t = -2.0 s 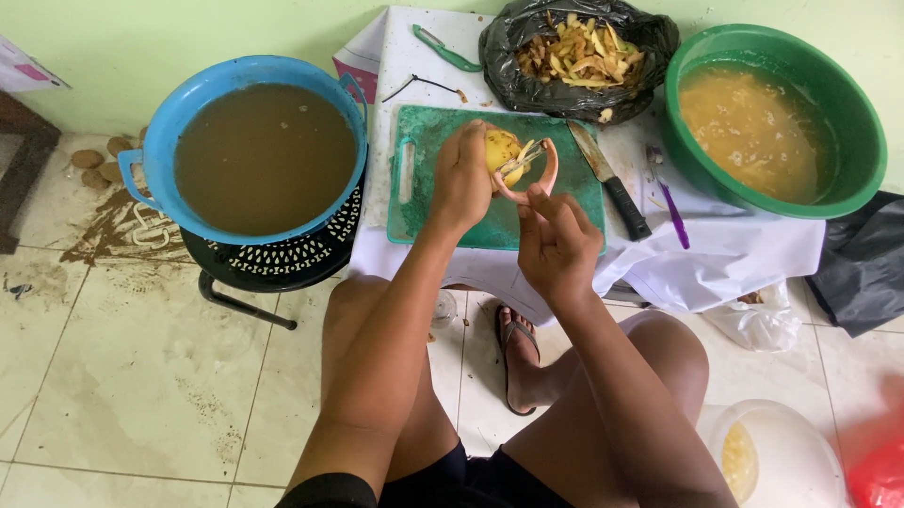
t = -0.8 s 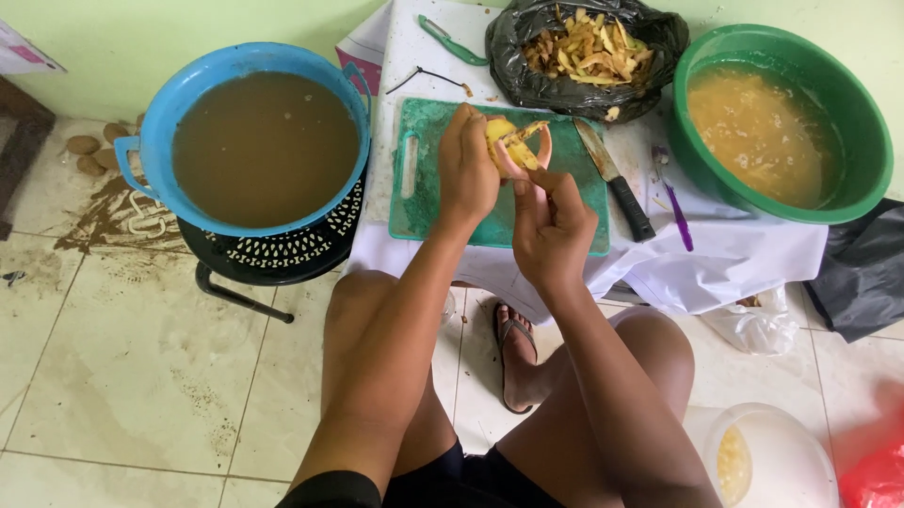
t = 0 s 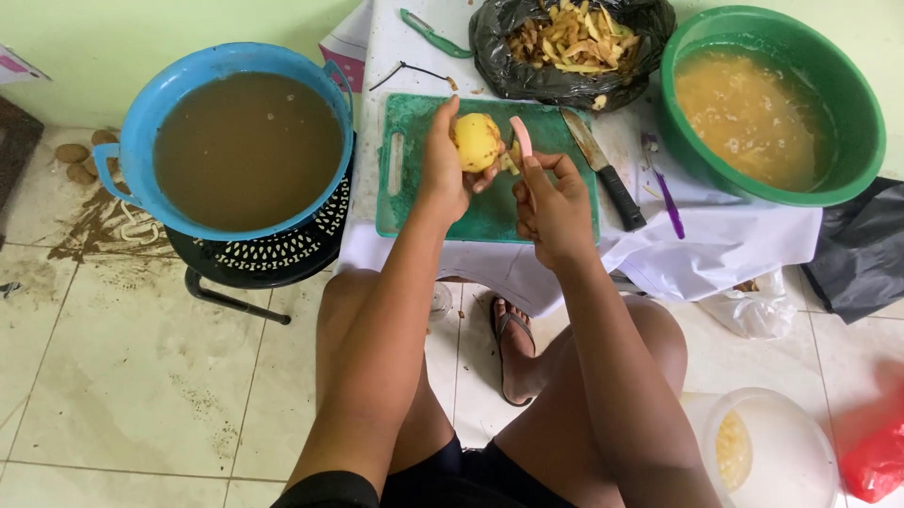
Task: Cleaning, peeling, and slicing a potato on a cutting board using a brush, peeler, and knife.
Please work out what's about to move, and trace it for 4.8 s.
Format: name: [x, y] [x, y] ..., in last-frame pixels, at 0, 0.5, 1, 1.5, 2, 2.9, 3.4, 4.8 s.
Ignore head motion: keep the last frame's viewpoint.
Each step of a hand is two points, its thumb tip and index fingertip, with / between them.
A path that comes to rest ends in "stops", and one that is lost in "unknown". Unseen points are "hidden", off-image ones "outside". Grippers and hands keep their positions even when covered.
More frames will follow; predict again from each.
yellow potato: [477, 141] [464, 131] [464, 128] [481, 136] [472, 126] [460, 133] [465, 124] [483, 121]
pink Y-shaped peeler: [524, 150] [489, 180] [488, 179] [490, 161] [503, 166] [514, 153] [485, 174] [505, 160]
left hand: [457, 98]/[486, 126] [459, 111]/[494, 111] [456, 110]/[494, 106] [477, 114]/[498, 121] [450, 103]/[471, 132] [441, 101]/[473, 113] [456, 111]/[484, 125] [475, 106]/[493, 99]
right hand: [531, 158]/[525, 162] [491, 195]/[489, 184] [486, 197]/[484, 186] [491, 179]/[485, 171] [501, 182]/[501, 172] [516, 163]/[514, 169] [485, 192]/[482, 179] [500, 180]/[503, 169]

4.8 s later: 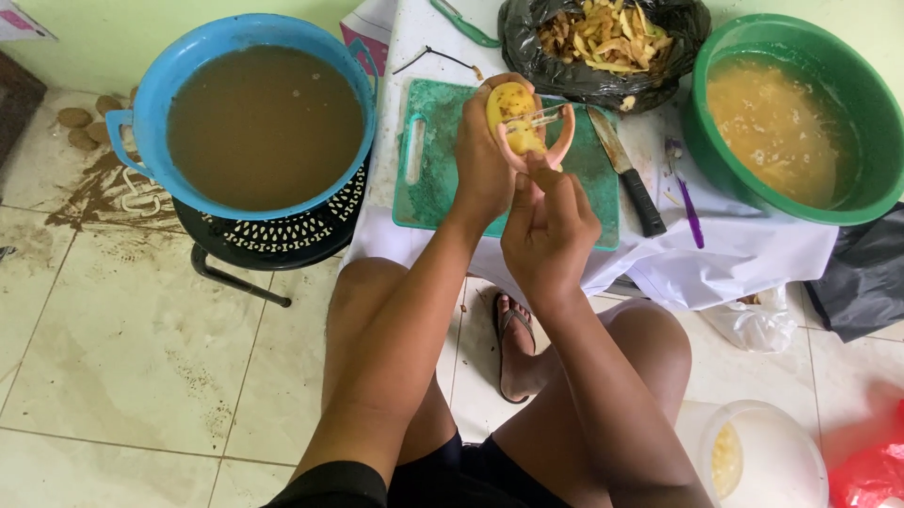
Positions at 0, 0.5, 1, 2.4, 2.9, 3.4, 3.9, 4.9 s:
yellow potato: [514, 116] [515, 107] [516, 127] [529, 137] [491, 125] [488, 112] [489, 110] [523, 122]
pink Y-shaped peeler: [535, 158] [539, 155] [544, 145] [549, 141] [554, 145] [518, 166] [516, 165] [535, 149]
left hand: [507, 100]/[527, 93] [491, 78]/[535, 87] [502, 98]/[506, 126] [518, 110]/[528, 127] [473, 85]/[509, 105] [477, 88]/[502, 88] [473, 83]/[511, 80] [503, 94]/[541, 106]
right hand: [529, 178]/[532, 167] [531, 174]/[526, 164] [540, 155]/[535, 153] [553, 152]/[546, 159] [556, 154]/[551, 157] [517, 187]/[512, 170] [516, 189]/[509, 168] [529, 169]/[528, 152]

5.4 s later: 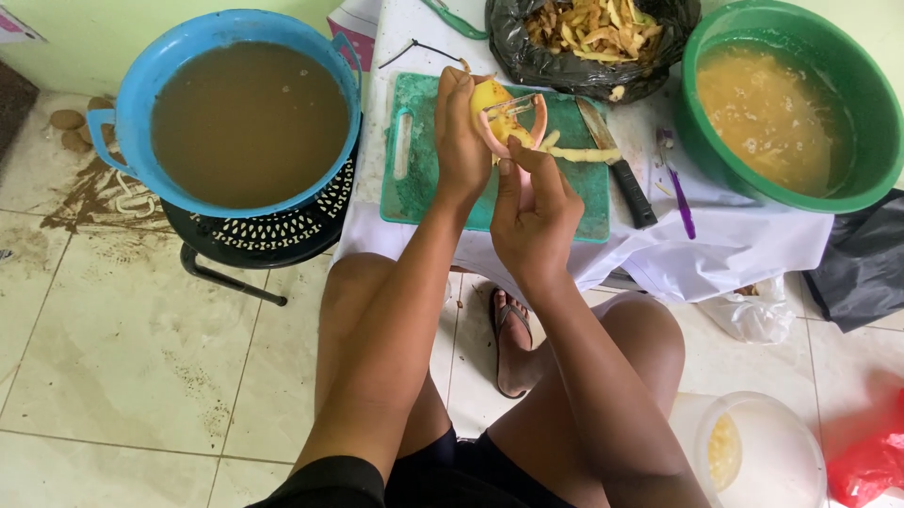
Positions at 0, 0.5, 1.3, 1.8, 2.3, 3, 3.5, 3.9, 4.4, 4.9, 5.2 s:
yellow potato: [490, 109] [509, 129] [479, 109] [478, 102] [480, 99] [493, 105] [500, 105] [497, 110] [492, 111] [505, 138] [506, 143]
pink Y-shaped peeler: [517, 145] [533, 124] [508, 150] [504, 150] [512, 150] [523, 145] [531, 149] [521, 146] [514, 142] [517, 132] [531, 126]
left hand: [468, 82]/[481, 99] [500, 99]/[492, 94] [465, 79]/[510, 102] [465, 81]/[514, 92] [459, 82]/[509, 85] [464, 88]/[514, 95] [480, 82]/[483, 123] [464, 67]/[489, 128] [474, 82]/[483, 130] [487, 102]/[487, 151] [495, 105]/[479, 141]
right hand: [510, 164]/[510, 149] [541, 131]/[531, 142] [504, 168]/[503, 155] [505, 173]/[499, 152] [509, 174]/[504, 154] [516, 164]/[514, 149] [526, 165]/[522, 158] [513, 151]/[508, 148] [514, 151]/[510, 161] [523, 140]/[518, 152] [539, 131]/[533, 144]

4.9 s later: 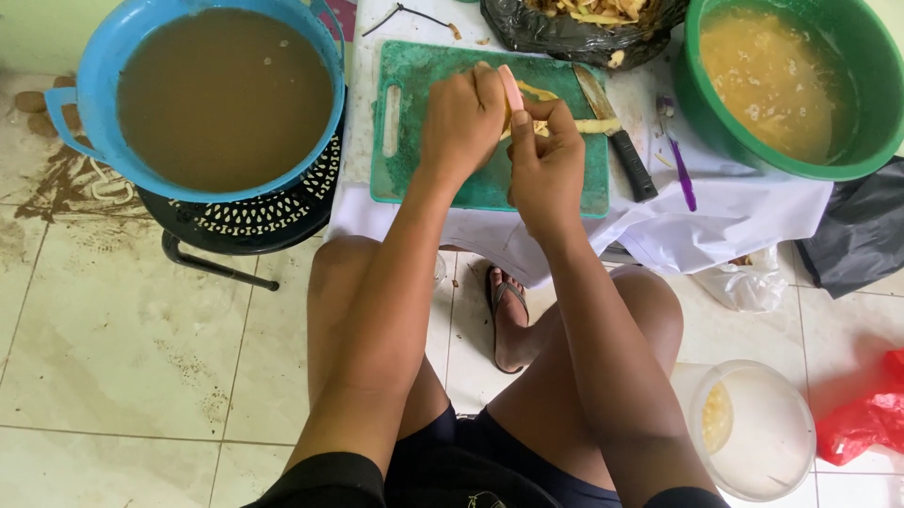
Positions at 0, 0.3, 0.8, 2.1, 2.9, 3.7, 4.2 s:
yellow potato: [501, 110] [502, 115] [486, 81] [511, 91] [478, 74] [475, 64] [466, 68]
pink Y-shaped peeler: [514, 103] [528, 95] [531, 121] [526, 110] [514, 127] [501, 123] [502, 124]
left hand: [482, 70]/[482, 124] [490, 74]/[474, 114] [467, 39]/[491, 102] [488, 54]/[498, 103] [447, 38]/[500, 64] [447, 30]/[503, 53] [448, 41]/[496, 64]
right hand: [521, 111]/[515, 124] [537, 101]/[530, 115] [525, 134]/[521, 125] [519, 121]/[517, 109] [510, 141]/[505, 124] [498, 148]/[492, 128] [500, 148]/[490, 128]

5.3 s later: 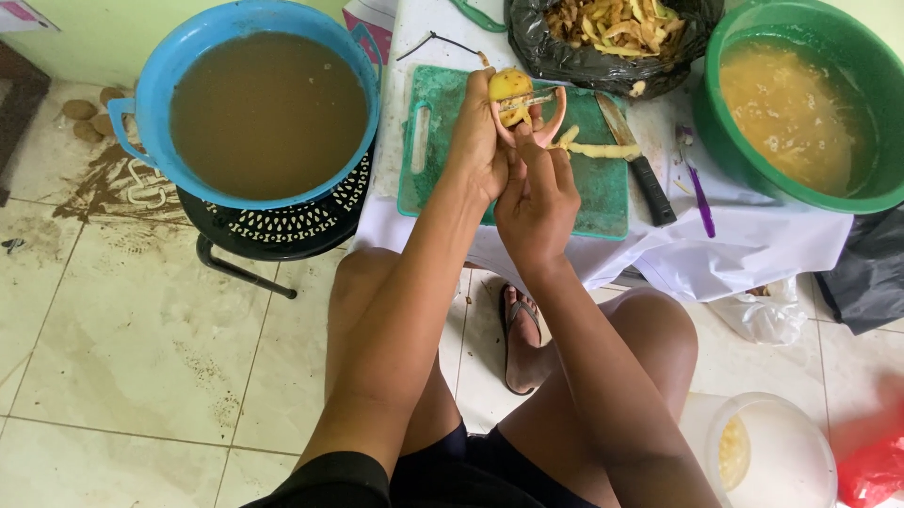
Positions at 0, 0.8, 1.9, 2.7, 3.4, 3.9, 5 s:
yellow potato: [510, 93] [502, 93] [517, 99] [524, 113] [481, 104] [493, 92] [518, 113]
pink Y-shaped peeler: [531, 135] [539, 134] [538, 126] [546, 110] [524, 148] [520, 144] [539, 129]
left hand: [494, 67]/[523, 92] [487, 56]/[509, 90] [485, 67]/[527, 94] [510, 81]/[516, 114] [460, 72]/[502, 90] [468, 61]/[512, 80] [488, 76]/[499, 123]
right hand: [526, 158]/[518, 133] [531, 151]/[527, 139] [531, 139]/[530, 122] [551, 120]/[543, 135] [519, 163]/[514, 151] [518, 165]/[511, 145] [533, 138]/[527, 130]

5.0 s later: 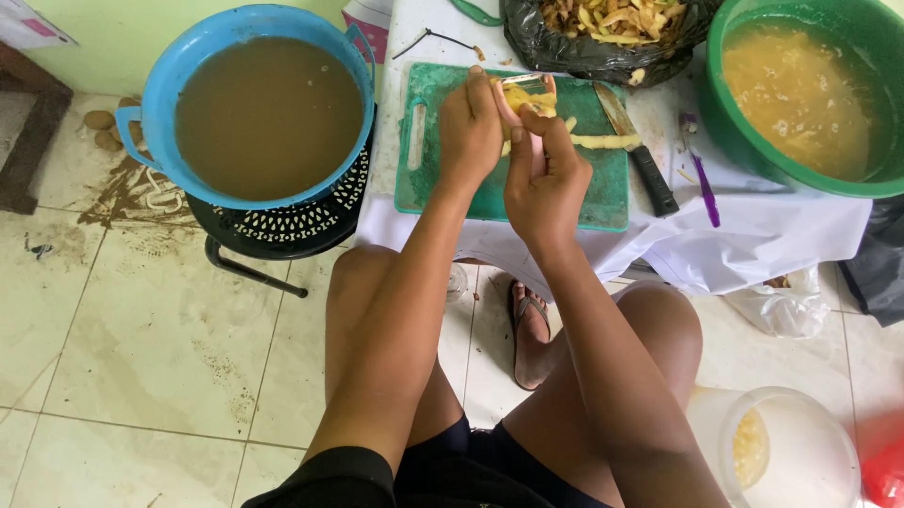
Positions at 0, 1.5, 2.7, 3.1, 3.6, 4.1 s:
yellow potato: [508, 106] [479, 90] [506, 107] [486, 100] [480, 98] [492, 96]
pink Y-shaped peeler: [528, 121] [505, 136] [530, 95] [530, 118] [503, 133] [513, 125]
left hand: [477, 70]/[490, 117] [469, 71]/[496, 78] [492, 72]/[496, 106] [452, 62]/[503, 81] [467, 69]/[503, 82] [473, 67]/[491, 104]
right hand: [522, 130]/[517, 123] [503, 155]/[496, 135] [537, 105]/[527, 118] [531, 127]/[523, 135] [501, 154]/[495, 135] [508, 140]/[505, 130]

